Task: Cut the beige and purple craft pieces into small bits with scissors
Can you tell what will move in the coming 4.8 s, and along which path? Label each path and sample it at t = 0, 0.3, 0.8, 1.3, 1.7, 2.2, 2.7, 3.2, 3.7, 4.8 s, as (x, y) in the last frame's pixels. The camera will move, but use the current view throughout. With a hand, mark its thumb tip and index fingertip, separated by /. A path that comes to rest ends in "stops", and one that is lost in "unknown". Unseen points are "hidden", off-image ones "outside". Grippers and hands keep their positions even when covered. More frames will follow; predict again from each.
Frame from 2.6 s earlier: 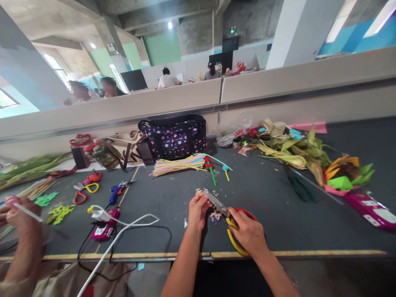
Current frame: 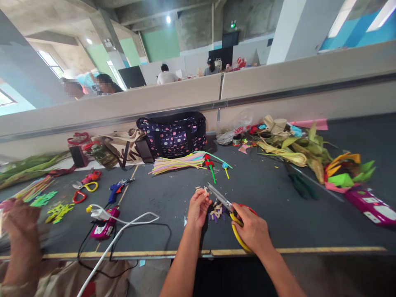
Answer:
small beige and purple craft piece: (206, 191) (205, 191) (205, 191) (205, 191) (204, 192) (194, 192) (199, 200) (201, 199) (207, 191) (204, 192)
left hand: (207, 194)/(204, 192) (207, 194)/(205, 192) (208, 195)/(206, 193) (209, 195)/(206, 193) (207, 194)/(205, 191) (196, 192)/(195, 190) (196, 198)/(198, 197) (200, 202)/(205, 205) (209, 193)/(207, 189) (209, 194)/(208, 195)

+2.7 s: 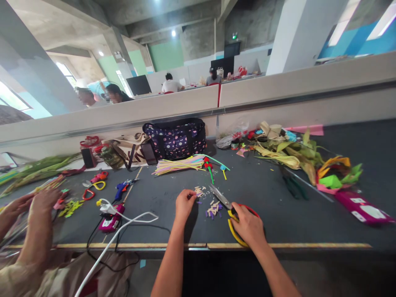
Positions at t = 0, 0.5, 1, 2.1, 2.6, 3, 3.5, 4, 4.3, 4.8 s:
small beige and purple craft piece: (197, 198) (200, 197) (205, 189) stops
left hand: (195, 196)/(197, 195) (199, 201)/(203, 203) (206, 191)/(205, 188) (206, 192)/(205, 193) (206, 191)/(205, 193) (205, 191)/(205, 192) (205, 191)/(204, 191) stops

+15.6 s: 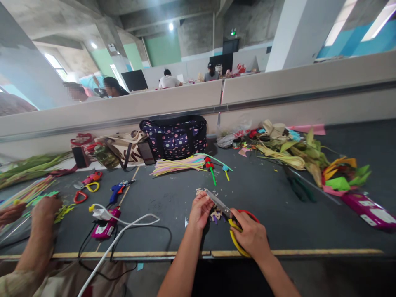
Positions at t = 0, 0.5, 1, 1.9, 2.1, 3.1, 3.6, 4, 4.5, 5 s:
scissors with red and yellow handles: (231, 217) (231, 217) (232, 215) (230, 216) (230, 216) (231, 216) (231, 217) (231, 217) (233, 212) (240, 207)
small beige and purple craft piece: (206, 193) (206, 193) (207, 193) (204, 193) (203, 192) (204, 193) (204, 193) (205, 192) (205, 192) (196, 193)
left hand: (210, 197)/(206, 194) (210, 196)/(207, 194) (209, 195)/(205, 193) (206, 194)/(201, 191) (207, 194)/(203, 189) (207, 195)/(205, 194) (208, 195)/(206, 194) (208, 195)/(206, 194) (209, 195)/(206, 193) (197, 193)/(195, 191)
right hand: (237, 224)/(231, 211) (237, 223)/(231, 210) (236, 222)/(231, 210) (235, 222)/(229, 209) (235, 222)/(229, 209) (235, 222)/(229, 209) (235, 222)/(229, 209) (235, 222)/(229, 210) (236, 219)/(231, 207) (242, 215)/(242, 201)

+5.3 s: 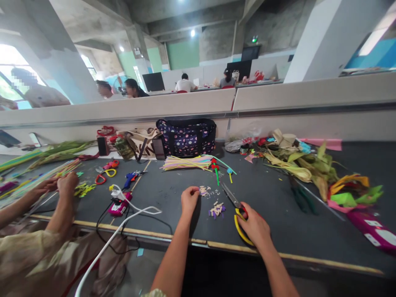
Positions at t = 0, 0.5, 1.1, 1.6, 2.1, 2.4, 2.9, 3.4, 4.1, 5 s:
scissors with red and yellow handles: (239, 208) (238, 209) (238, 209) (240, 210) (247, 217) (254, 215) (227, 215) stops
small beige and purple craft piece: hidden hidden hidden hidden hidden (216, 203) (209, 186) (204, 188) stops
left hand: (199, 192)/(199, 190) (199, 195)/(203, 189) (200, 196)/(204, 189) (197, 193)/(198, 195) (215, 203)/(215, 203) (215, 204)/(215, 205) (211, 190)/(209, 187) stops
right hand: (239, 215)/(240, 205) (239, 215)/(240, 205) (239, 216)/(240, 205) (242, 220)/(245, 204) (246, 227)/(255, 213) (256, 224)/(250, 222) (224, 230)/(232, 216) (223, 224)/(230, 213) stops

